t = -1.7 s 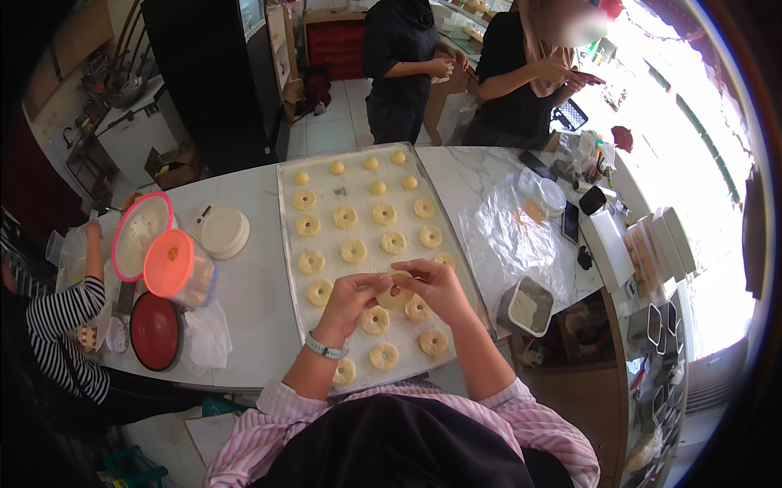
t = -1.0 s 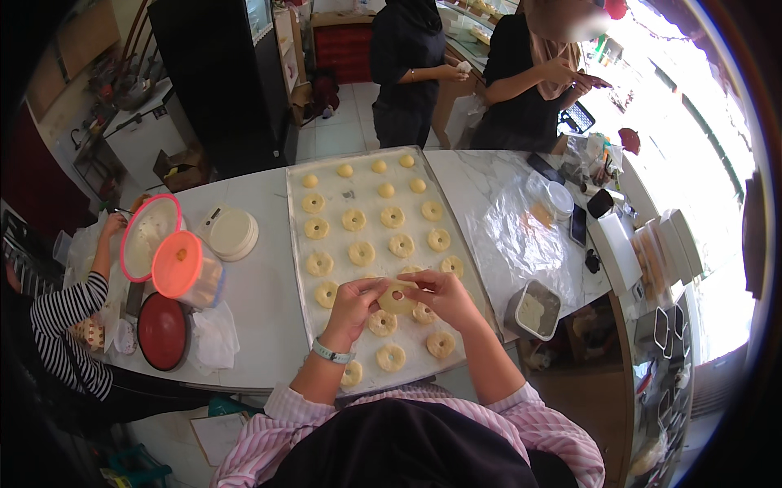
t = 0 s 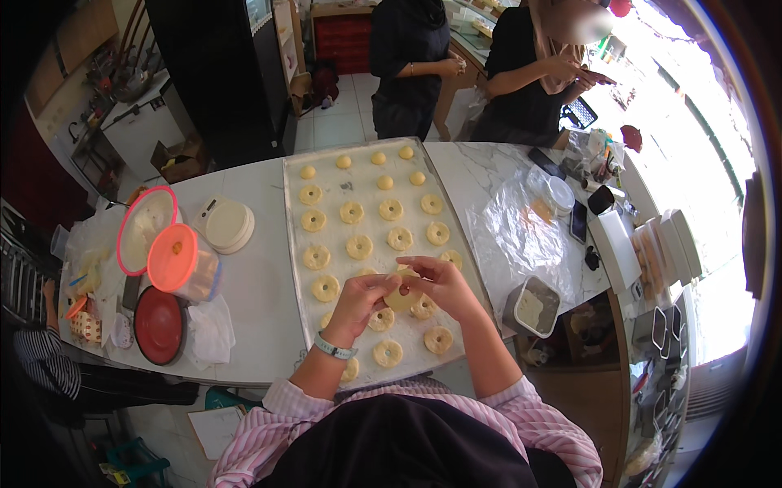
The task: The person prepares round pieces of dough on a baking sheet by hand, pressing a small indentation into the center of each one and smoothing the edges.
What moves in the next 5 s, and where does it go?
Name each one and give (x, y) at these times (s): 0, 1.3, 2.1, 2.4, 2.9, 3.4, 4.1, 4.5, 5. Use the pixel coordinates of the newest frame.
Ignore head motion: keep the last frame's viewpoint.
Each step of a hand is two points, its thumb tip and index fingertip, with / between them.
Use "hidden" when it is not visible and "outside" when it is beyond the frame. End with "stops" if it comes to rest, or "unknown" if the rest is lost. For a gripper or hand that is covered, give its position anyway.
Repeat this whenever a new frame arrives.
pale yellow dough piece: (402, 293) (397, 284) (395, 293) (394, 294) (397, 296) (395, 282) (384, 270) (365, 257) (348, 187)
left hand: (392, 280)/(398, 282) (386, 274)/(392, 272) (386, 275)/(393, 277) (390, 275)/(395, 276) (397, 281)/(399, 278) (386, 275)/(395, 272) (337, 257)/(359, 239) (310, 272)/(327, 242) (265, 303)/(269, 285)
right hand: (407, 285)/(398, 269) (404, 277)/(400, 259) (399, 284)/(393, 267) (402, 280)/(394, 260) (404, 288)/(392, 269) (402, 278)/(394, 263) (392, 266)/(383, 266) (380, 243)/(371, 246) (355, 185)/(353, 177)

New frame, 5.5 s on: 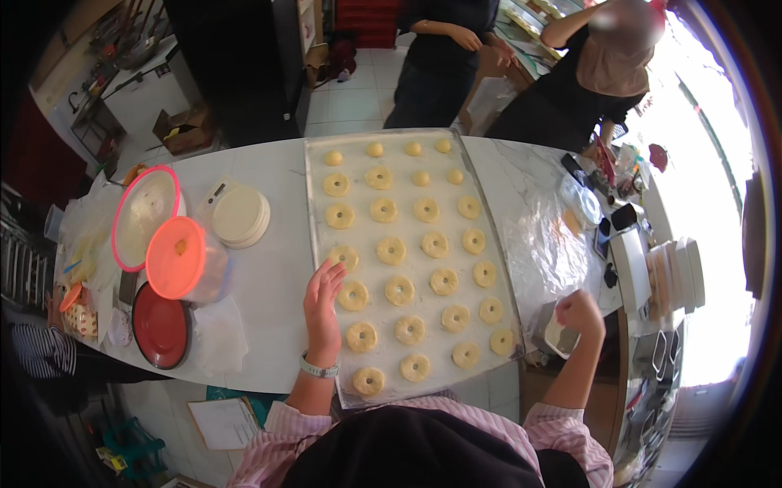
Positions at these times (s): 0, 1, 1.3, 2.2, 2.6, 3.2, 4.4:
pale yellow dough piece: (420, 178) (420, 178) (419, 179) (415, 180) (401, 240) (418, 281) (435, 307)
left hand: (326, 278)/(331, 261) (341, 226)/(392, 221) (311, 270)/(346, 257) (314, 287)/(338, 271) (365, 279)/(383, 276) (416, 284)/(422, 280) (426, 293)/(429, 288)
right hand: (559, 307)/(558, 312) (418, 208)/(425, 185) (404, 193)/(410, 172) (425, 187)/(421, 183) (396, 244)/(401, 233) (427, 295)/(427, 277) (446, 301)/(440, 288)

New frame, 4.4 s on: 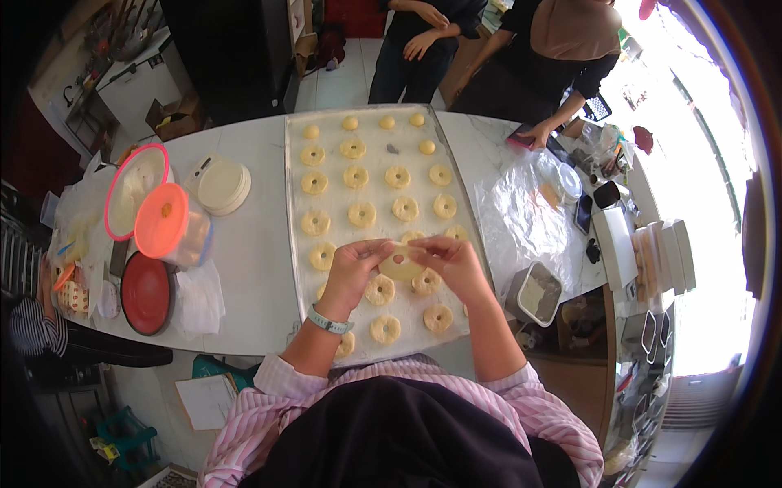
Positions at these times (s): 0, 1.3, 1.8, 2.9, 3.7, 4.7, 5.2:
pale yellow dough piece: (400, 260) (414, 282) (424, 286) (427, 282) (425, 269) (422, 276) (424, 269)
left hand: (392, 247)/(396, 245) (407, 264)/(412, 264) (423, 271)/(425, 269) (427, 269)/(428, 264) (417, 254)/(423, 257) (419, 259)/(422, 260) (415, 252)/(420, 255)
right hand: (412, 255)/(407, 244) (423, 274)/(417, 261) (430, 278)/(421, 261) (428, 279)/(418, 256) (431, 263)/(425, 248) (424, 269)/(417, 253) (428, 261)/(422, 245)

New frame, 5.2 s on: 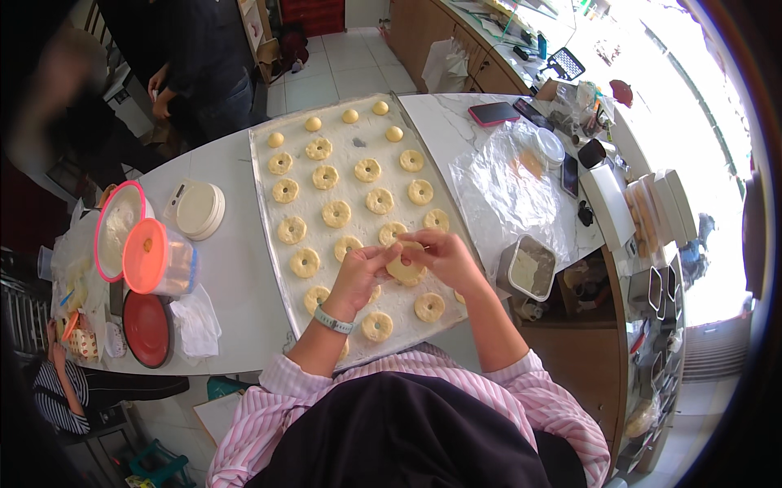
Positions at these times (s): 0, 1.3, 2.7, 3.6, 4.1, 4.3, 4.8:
pale yellow dough piece: (406, 262) (399, 254) (357, 142) stops
left hand: (393, 247)/(400, 249) (380, 230)/(390, 230) (328, 231)/(340, 228) (284, 242)/(313, 232) (283, 246)/(306, 233) (281, 250)/(302, 237) (283, 257)/(302, 244)
right hand: (408, 254)/(400, 239) (396, 255)/(388, 240) (526, 267)/(526, 265) (379, 150)/(386, 130) (396, 149)/(392, 130) (410, 142)/(399, 137) (395, 152)/(395, 141)

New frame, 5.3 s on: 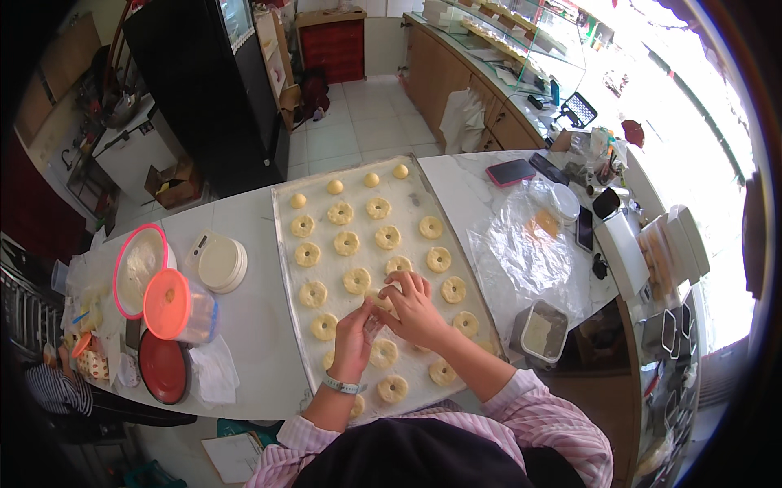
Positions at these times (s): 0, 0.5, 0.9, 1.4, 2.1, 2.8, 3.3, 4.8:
pale yellow dough piece: (380, 301) (397, 308) (400, 308) (402, 316) (410, 325) (416, 322) (412, 327) (411, 204)
left hand: (366, 304)/(376, 303) (386, 302)/(393, 298) (396, 309)/(392, 291) (394, 308)/(396, 297) (399, 311)/(403, 303) (405, 309)/(410, 305) (405, 311)/(411, 309) (301, 328)/(308, 322)
right hand: (378, 312)/(383, 298) (404, 308)/(406, 291) (404, 307)/(404, 289) (412, 306)/(408, 292) (409, 316)/(407, 301) (427, 309)/(422, 297) (423, 316)/(417, 305) (413, 203)/(414, 195)

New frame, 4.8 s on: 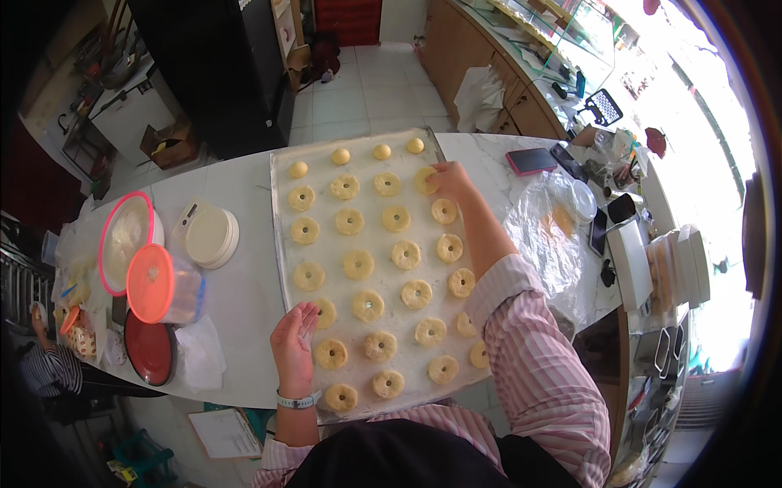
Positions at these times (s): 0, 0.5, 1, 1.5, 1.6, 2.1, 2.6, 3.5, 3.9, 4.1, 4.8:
pale yellow dough piece: (415, 145) (415, 145) (415, 145) (415, 145) (416, 145) (416, 145) (417, 145) (395, 230) (371, 320) (384, 329) (359, 397)
left hand: (296, 312)/(304, 305) (334, 286)/(344, 281) (401, 267)/(437, 281) (305, 281)/(340, 271) (292, 299)/(322, 286) (291, 305)/(310, 290) (292, 308)/(309, 295) (362, 284)/(375, 282) (369, 294)/(375, 282) (379, 302)/(386, 280) (355, 362)/(368, 345)
right hand: (427, 179)/(429, 171) (548, 330)/(549, 326) (491, 318)/(494, 297) (403, 147)/(416, 126) (397, 154)/(409, 134) (410, 159)/(412, 136) (431, 153)/(420, 150) (381, 303)/(376, 283) (382, 315)/(384, 292) (394, 300)/(403, 280) (372, 337)/(369, 319)

